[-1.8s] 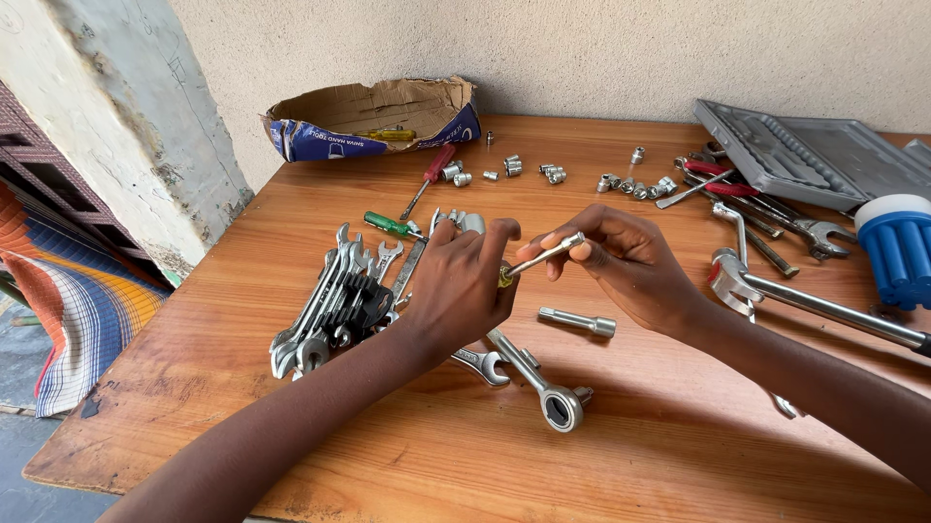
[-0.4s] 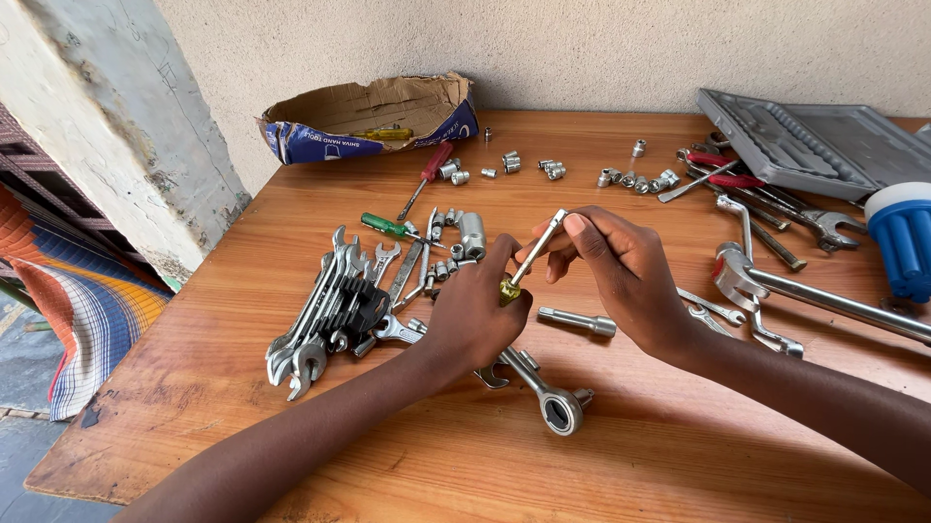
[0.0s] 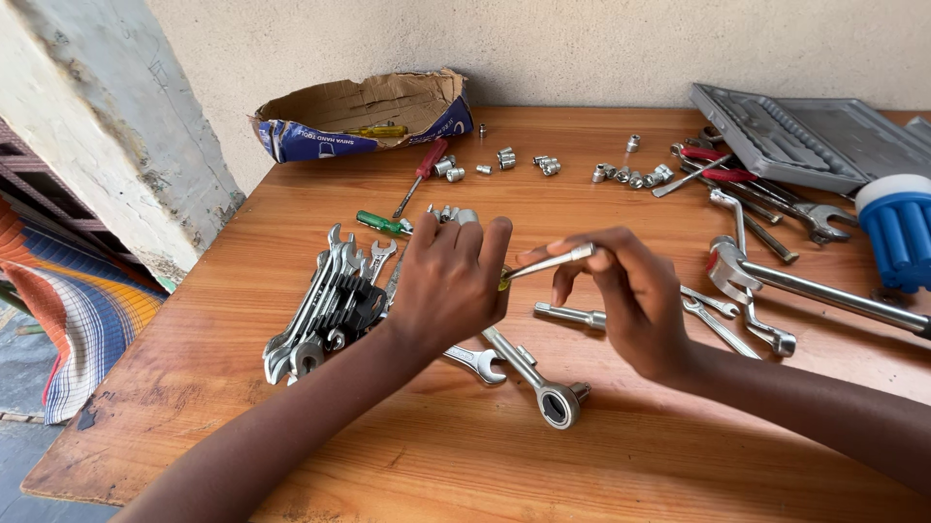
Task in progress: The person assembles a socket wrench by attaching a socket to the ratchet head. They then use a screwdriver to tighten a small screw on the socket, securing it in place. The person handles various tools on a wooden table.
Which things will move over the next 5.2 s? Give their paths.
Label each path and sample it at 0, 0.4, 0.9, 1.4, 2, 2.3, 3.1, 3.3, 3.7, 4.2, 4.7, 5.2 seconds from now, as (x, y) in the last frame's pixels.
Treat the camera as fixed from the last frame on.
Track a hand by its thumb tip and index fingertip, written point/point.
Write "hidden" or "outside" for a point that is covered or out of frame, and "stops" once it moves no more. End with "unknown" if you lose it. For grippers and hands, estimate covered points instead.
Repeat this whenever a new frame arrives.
yellow-handled screwdriver: (505, 278) (511, 348) (496, 344) (496, 337) (491, 276) (497, 278) (503, 290) (507, 298) (508, 302) (513, 308) (513, 310) (515, 323)
left hand: (488, 256)/(495, 229) (495, 267)/(495, 281) (498, 267)/(486, 281) (504, 266)/(486, 279) (489, 284)/(482, 276) (509, 291)/(499, 305) (519, 308)/(505, 318) (514, 312)/(503, 316) (511, 313)/(503, 315) (512, 329)/(521, 310) (508, 329)/(511, 316) (508, 342)/(497, 338)
right hand: (588, 256)/(563, 250) (565, 378)/(577, 367) (545, 362)/(566, 377) (559, 382)/(551, 378) (577, 261)/(560, 245) (561, 251)/(546, 222) (524, 295)/(511, 281) (524, 300)/(508, 279) (524, 306)/(513, 286) (523, 312)/(517, 303) (520, 314)/(517, 304) (521, 325)/(522, 323)

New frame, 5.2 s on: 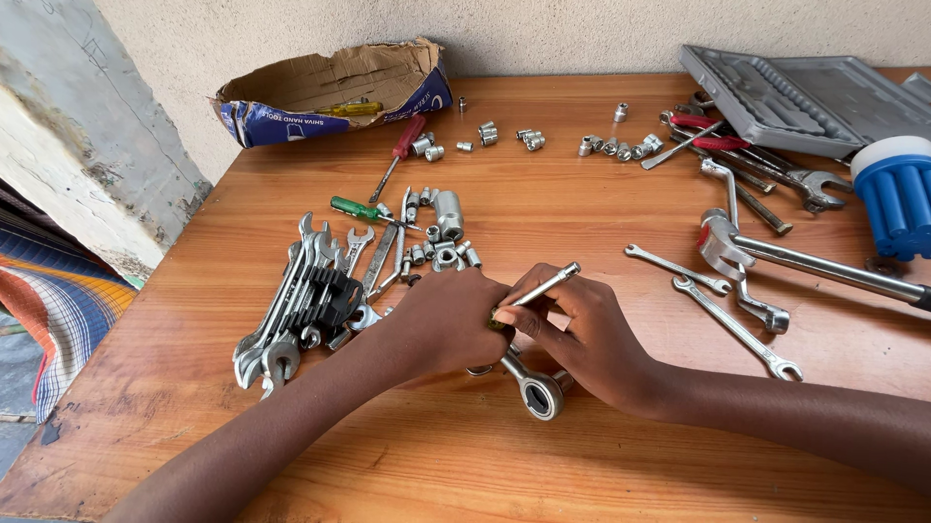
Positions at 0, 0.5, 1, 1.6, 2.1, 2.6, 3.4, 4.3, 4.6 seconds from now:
yellow-handled screwdriver: (500, 317) (501, 318) (497, 321) (497, 322) (497, 326) (506, 330) (506, 307) (494, 289) (473, 253)
left hand: (494, 337)/(483, 332) (490, 337)/(478, 337) (493, 340)/(488, 333) (505, 343)/(479, 332) (506, 348)/(479, 338) (535, 369)/(473, 344) (512, 329)/(489, 298) (496, 270)/(480, 263) (456, 234)/(451, 234)
right hand: (505, 320)/(508, 317) (505, 325)/(501, 314) (507, 328)/(494, 316) (512, 328)/(496, 321) (518, 326)/(506, 325) (527, 332)/(533, 340) (519, 313)/(508, 292) (515, 307)/(511, 296) (512, 292)/(493, 266)

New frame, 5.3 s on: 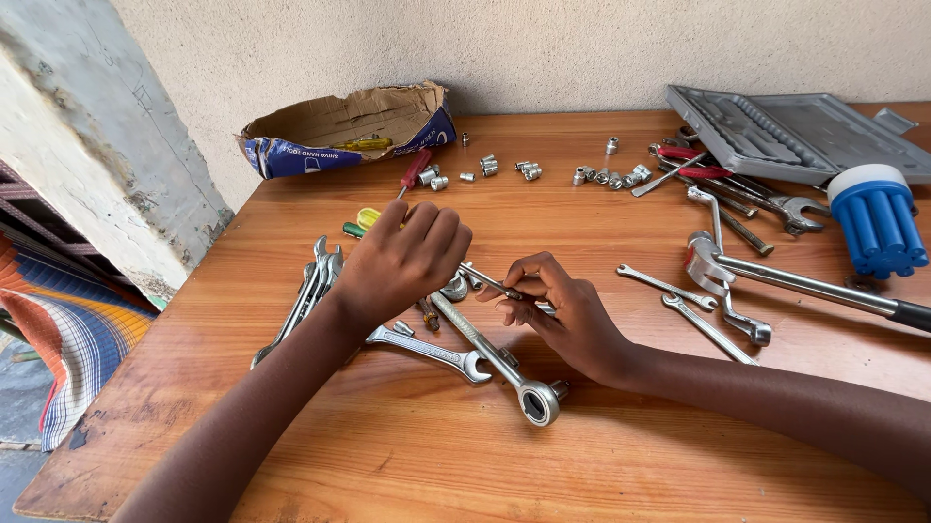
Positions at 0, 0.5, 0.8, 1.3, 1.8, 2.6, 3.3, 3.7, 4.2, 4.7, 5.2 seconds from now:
yellow-handled screwdriver: (454, 264) (458, 267) (454, 260) (444, 254) (443, 256) (444, 253) (449, 259) (448, 266) (437, 275) (438, 253) (445, 246)
left hand: (432, 229)/(435, 235) (445, 232)/(451, 231) (438, 233)/(438, 240) (432, 221)/(432, 221) (430, 218)/(428, 220) (423, 218)/(425, 218) (421, 230)/(423, 230) (467, 219)/(439, 226) (459, 210)/(441, 227) (406, 219)/(407, 234) (447, 207)/(421, 222)
right hand: (508, 305)/(516, 283) (508, 312)/(505, 323) (522, 274)/(521, 317) (517, 284)/(501, 307) (499, 315)/(504, 304) (519, 284)/(504, 319) (499, 314)/(510, 300) (503, 337)/(515, 311) (490, 372)/(503, 348) (514, 306)/(508, 283) (527, 275)/(508, 284)

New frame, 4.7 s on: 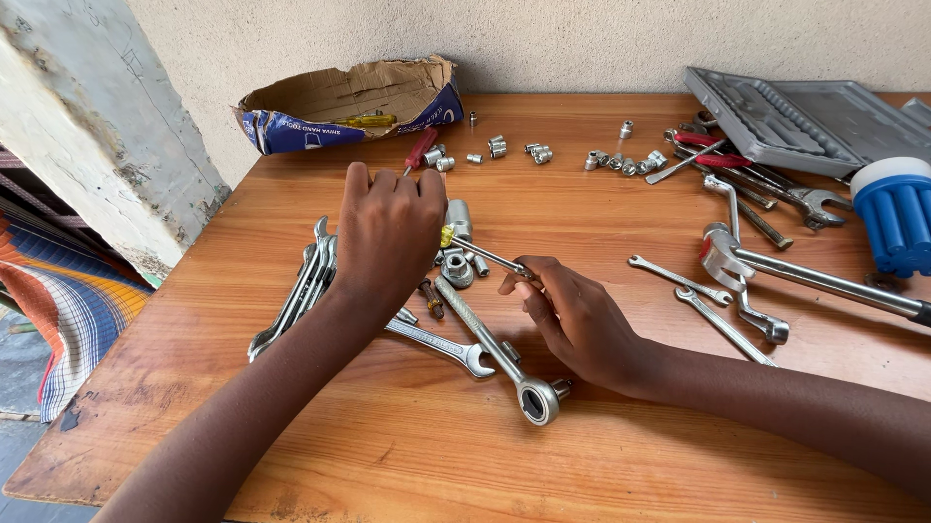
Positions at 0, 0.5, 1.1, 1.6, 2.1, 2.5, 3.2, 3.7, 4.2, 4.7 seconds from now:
yellow-handled screwdriver: (445, 237) (453, 230) (468, 233) (489, 349) (503, 413) (498, 423) (508, 444) (499, 428) (493, 420) (498, 411)
left hand: (413, 199)/(413, 215) (457, 187)/(428, 203) (496, 228)/(458, 219) (529, 349)/(485, 310) (522, 372)/(504, 373) (523, 381)/(510, 388) (532, 392)/(528, 406) (529, 379)/(509, 374) (510, 364)/(478, 364) (517, 360)/(487, 358)
right hand: (524, 295)/(518, 271) (540, 262)/(518, 271) (565, 265)/(584, 257) (541, 428)/(598, 399) (545, 471)/(580, 459) (512, 495)/(548, 463) (530, 484)/(496, 470) (502, 457)/(497, 454) (491, 487)/(501, 451) (493, 454)/(502, 452)

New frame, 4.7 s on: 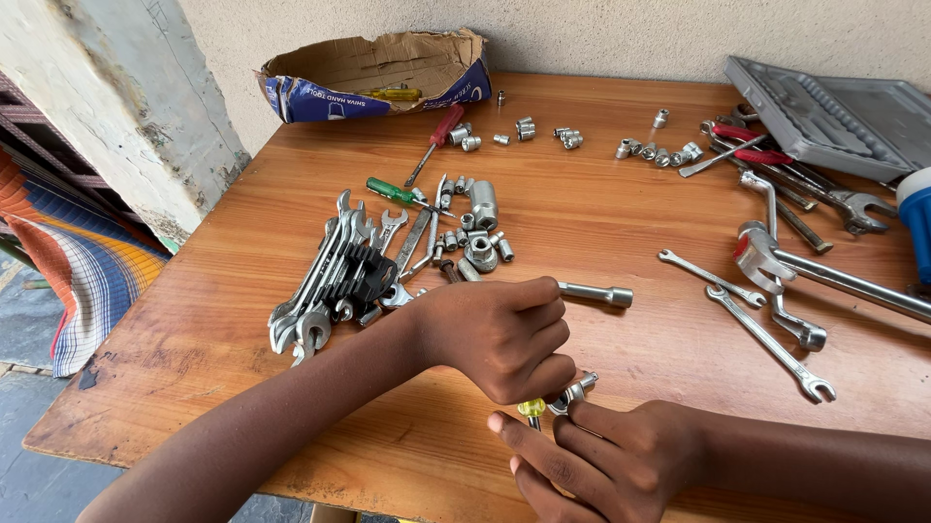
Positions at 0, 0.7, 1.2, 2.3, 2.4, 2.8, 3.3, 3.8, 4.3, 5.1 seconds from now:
yellow-handled screwdriver: (531, 407) (527, 418) (526, 422) (533, 431) (533, 432) (537, 442) (540, 437) (641, 227) (614, 239) (706, 274)
left hand: (551, 356)/(522, 353) (549, 368)/(522, 356) (556, 362)/(534, 357) (563, 354)/(535, 359) (560, 353)/(538, 359) (571, 362)/(547, 364) (566, 355)/(546, 357) (534, 257)/(527, 208) (500, 259)/(516, 240) (533, 298)/(545, 283)
right hand: (524, 451)/(535, 450) (537, 460)/(550, 448) (533, 480)/(548, 442) (535, 474)/(529, 455) (530, 484)/(525, 458) (534, 479)/(543, 455) (526, 479)/(547, 444) (613, 209)/(639, 220) (596, 190)/(604, 231) (661, 255)/(641, 230)

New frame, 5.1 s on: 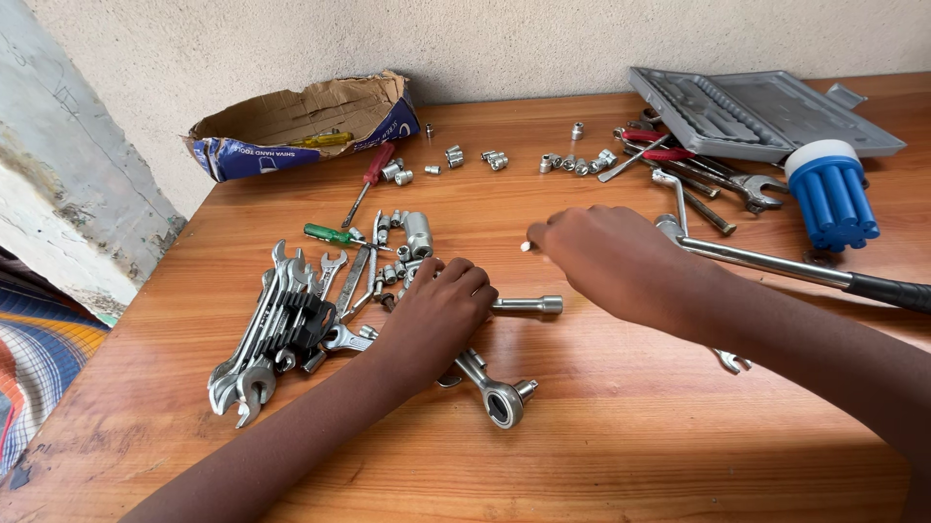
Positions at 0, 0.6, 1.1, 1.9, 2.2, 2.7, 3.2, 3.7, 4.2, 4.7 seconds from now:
yellow-handled screwdriver: (613, 277) (671, 288) (655, 285) (641, 290) (667, 283) (614, 296) (599, 288) (594, 297) (595, 291) (629, 284)
chrome socket extension bar: (524, 305) (519, 307) (520, 304) (510, 307) (513, 308) (514, 302) (507, 295) (498, 298) stops
left hand: (469, 322)/(478, 305) (459, 316)/(476, 304) (455, 321)/(472, 304) (455, 323)/(471, 304) (457, 323)/(471, 305) (455, 323)/(469, 308) (455, 319)/(461, 307) (439, 324)/(453, 297) (436, 318)/(447, 298) (440, 311)/(448, 299)
right hand: (570, 265)/(549, 245) (609, 312)/(607, 316) (606, 316)/(605, 318) (580, 317)/(576, 314) (558, 306)/(552, 300) (600, 301)/(596, 298) (608, 293)/(565, 275) (616, 297)/(551, 281) (595, 298)/(537, 275) (637, 291)/(605, 283)

